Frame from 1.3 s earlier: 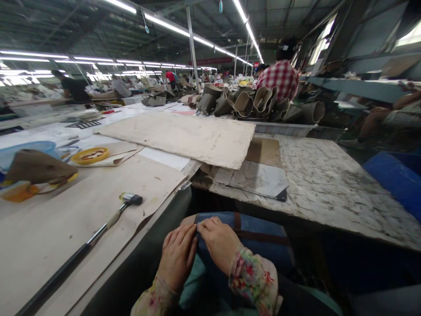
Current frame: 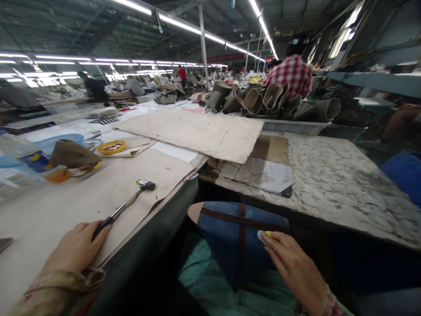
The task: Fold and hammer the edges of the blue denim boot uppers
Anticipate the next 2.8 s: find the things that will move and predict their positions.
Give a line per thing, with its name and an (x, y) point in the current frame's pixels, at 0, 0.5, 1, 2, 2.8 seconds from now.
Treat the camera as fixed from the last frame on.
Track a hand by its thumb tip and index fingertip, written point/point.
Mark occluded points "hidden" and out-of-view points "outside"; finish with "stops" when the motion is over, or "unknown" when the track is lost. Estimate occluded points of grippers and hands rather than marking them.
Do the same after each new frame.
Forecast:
small mallet with black handle: (118, 212) (199, 240) (214, 231) (215, 231) (125, 203)
left hand: (108, 226)/(104, 225) (194, 248)/(189, 260) (207, 241)/(208, 248) (207, 246)/(208, 250) (121, 208)/(118, 210)
right hand: (267, 248)/(260, 235) (274, 252)/(265, 237) (274, 251)/(265, 236) (275, 252)/(266, 237) (285, 242)/(279, 229)

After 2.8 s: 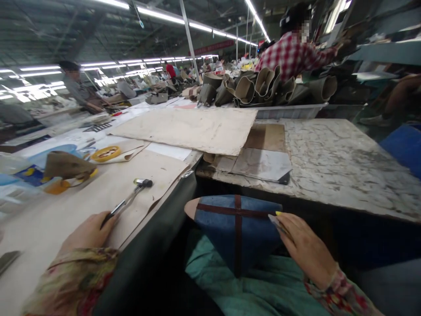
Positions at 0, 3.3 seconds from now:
small mallet with black handle: (119, 207) (100, 223)
left hand: (117, 212)/(115, 214) outside/(48, 299)
right hand: (279, 229)/(275, 216) (224, 212)/(218, 202)

